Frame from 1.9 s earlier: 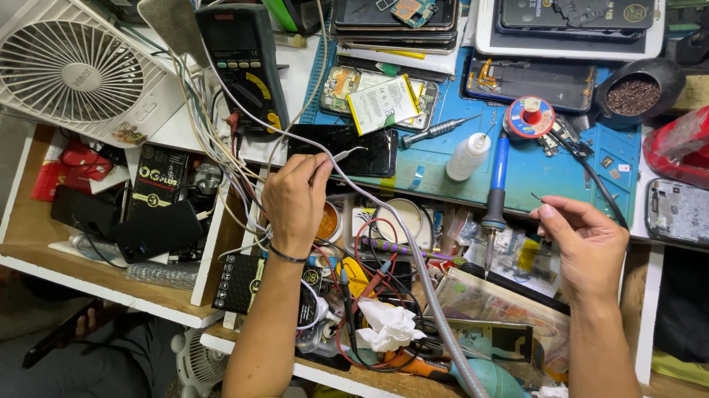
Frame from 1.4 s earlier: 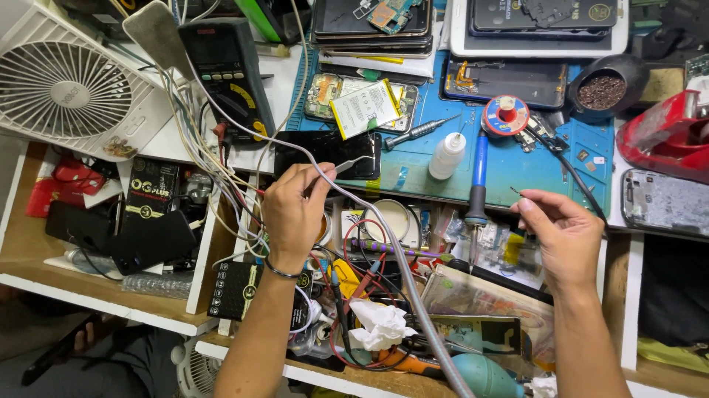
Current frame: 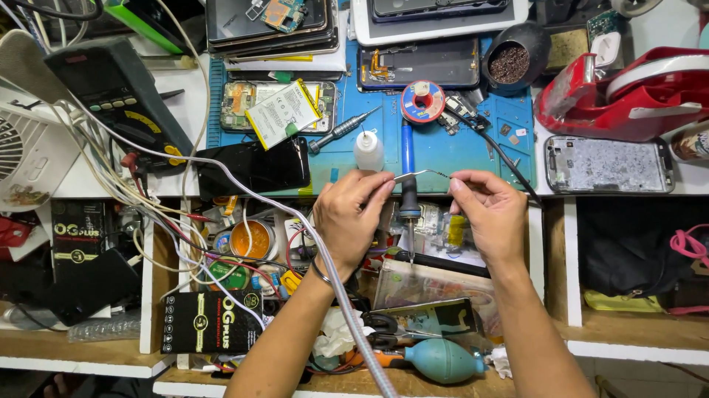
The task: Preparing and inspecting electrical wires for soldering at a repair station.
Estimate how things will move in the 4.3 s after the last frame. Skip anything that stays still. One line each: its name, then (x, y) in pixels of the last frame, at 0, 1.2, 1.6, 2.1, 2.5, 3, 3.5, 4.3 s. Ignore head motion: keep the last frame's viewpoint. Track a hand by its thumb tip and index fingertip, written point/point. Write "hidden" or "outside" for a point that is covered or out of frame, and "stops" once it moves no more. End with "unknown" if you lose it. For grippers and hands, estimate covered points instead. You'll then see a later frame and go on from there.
right hand: (454, 184)/(455, 174) (460, 171)/(458, 167) stops

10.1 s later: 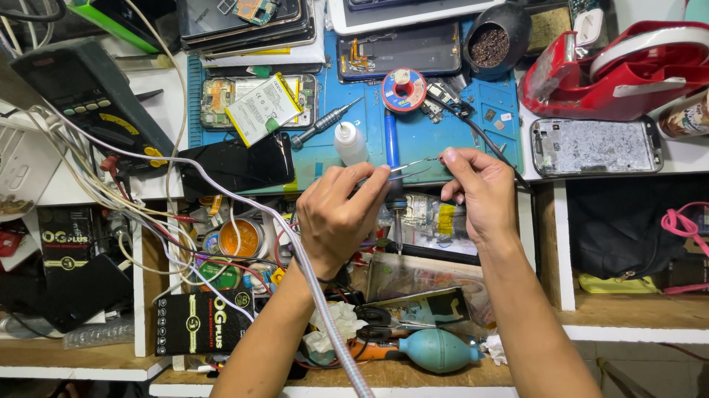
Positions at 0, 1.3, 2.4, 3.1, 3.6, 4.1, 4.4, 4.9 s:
curved metal tweezers: (395, 172) (342, 217) (344, 223) (345, 221) (347, 222) (347, 221) (349, 222) (353, 221)
small thin wire piece: (434, 158) (420, 204) (393, 222) (392, 222) (392, 224) (389, 228) (390, 234) (395, 233)
left hand: (384, 178)/(385, 173) (374, 216)/(376, 213) (378, 227)/(383, 222) (377, 228)/(379, 228) (381, 228)/(384, 231) (380, 230)/(381, 235) stops
right hand: (448, 151)/(443, 156) (443, 193)/(434, 201) (413, 214)/(408, 226) (412, 216)/(405, 227) (414, 218)/(403, 224) (405, 224)/(395, 221) (400, 232)/(395, 238) (409, 228)/(403, 238)

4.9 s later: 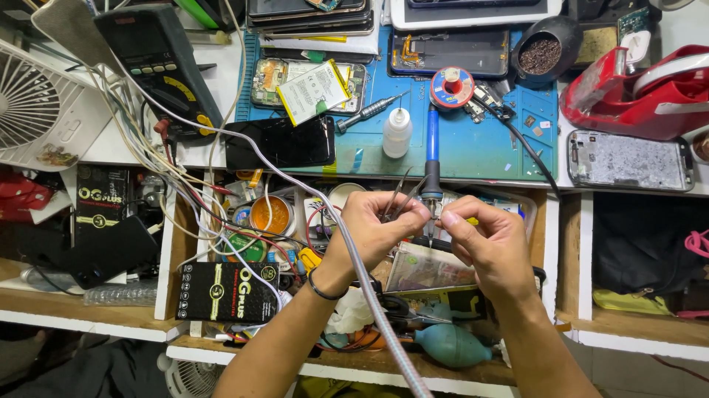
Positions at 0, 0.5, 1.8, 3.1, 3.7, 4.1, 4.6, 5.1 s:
curved metal tweezers: (398, 202) (401, 207) (402, 207) (388, 210) (347, 235) (325, 258) (343, 230) (411, 217)
small thin wire piece: (435, 219) (437, 220) (437, 221) (446, 215) (453, 214) (463, 204) (477, 196) (454, 209)
left hand: (425, 217)/(427, 219) (426, 221)/(433, 221) (430, 220)/(433, 223) (417, 221)/(418, 194) (354, 245)/(355, 219) (349, 263)/(321, 266) (350, 233)/(356, 206) (407, 218)/(415, 201)
right hand: (448, 216)/(440, 226) (445, 220)/(441, 227) (444, 221)/(440, 228) (455, 211)/(454, 227) (460, 208)/(460, 220) (474, 198)/(472, 211) (486, 184)/(485, 195) (464, 204)/(464, 218)

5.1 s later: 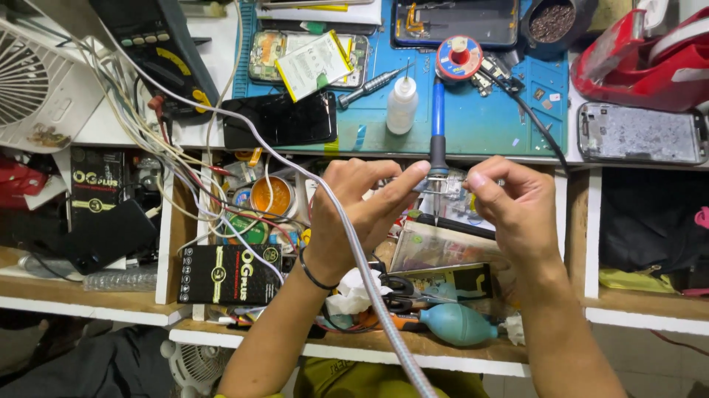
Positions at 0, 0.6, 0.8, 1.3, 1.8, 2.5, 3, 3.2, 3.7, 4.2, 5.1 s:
curved metal tweezers: (419, 188) (413, 187) (415, 186) (417, 185) (417, 185) (418, 186) (416, 188) (415, 188) (417, 187) (418, 187) (384, 181)
small thin wire piece: (462, 182) (447, 189) (444, 191) (444, 191) (444, 191) (444, 191) (444, 191) (444, 191) (443, 193) (443, 193) (469, 184)
left hand: (415, 189)/(424, 169) (410, 189)/(421, 174) (410, 187)/(420, 175) (409, 188)/(419, 175) (409, 187)/(419, 175) (409, 190)/(421, 177) (407, 188)/(418, 176) (408, 189)/(417, 175) (409, 189)/(421, 176) (412, 191)/(415, 177) (384, 190)/(381, 171)
right hand: (472, 177)/(472, 192) (453, 181)/(454, 198) (450, 184)/(451, 201) (449, 186)/(449, 201) (449, 185)/(449, 201) (448, 187)/(448, 202) (449, 187)/(448, 202) (449, 188)/(448, 203) (448, 188)/(447, 203) (450, 191)/(452, 204) (479, 177)/(481, 195)

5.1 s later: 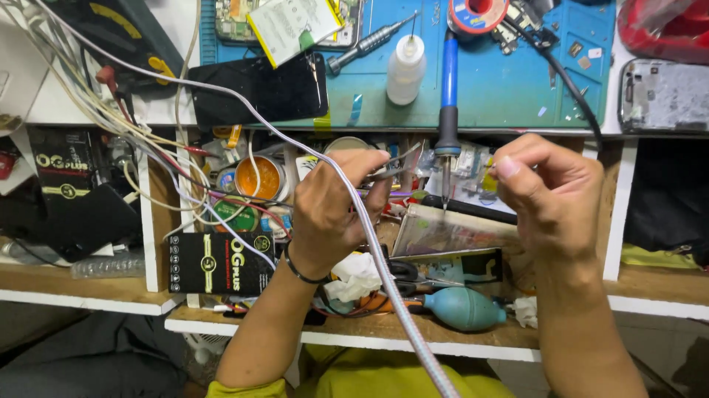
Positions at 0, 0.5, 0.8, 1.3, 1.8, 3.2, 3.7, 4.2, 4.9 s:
curved metal tweezers: (385, 169) (412, 277) hidden hidden hidden hidden hidden (346, 256) (339, 261)
small thin wire piece: (489, 168) (547, 123) (553, 116) (562, 104) (552, 111) (538, 125) (514, 145) (491, 163) (494, 166)
yellow magnifying glass: hidden (329, 291) (329, 291) (329, 291) (329, 291) (530, 288) (464, 194) (458, 199) (459, 211)
left hand: (385, 179)/(381, 158) (403, 277)/(398, 271) (375, 311)/(394, 282) (306, 225)/(307, 233) (303, 219)/(307, 217) (412, 292)/(445, 247) (394, 220)/(406, 192) (386, 226)/(394, 203) (379, 235)/(390, 214)
right hand: (503, 161)/(503, 182) (560, 120)/(552, 136) (592, 100)/(582, 122) (577, 103)/(565, 121) (565, 111)/(557, 125) (552, 125)/(544, 143) (498, 156)/(506, 154) (498, 167)/(500, 170) (506, 163)/(505, 174)

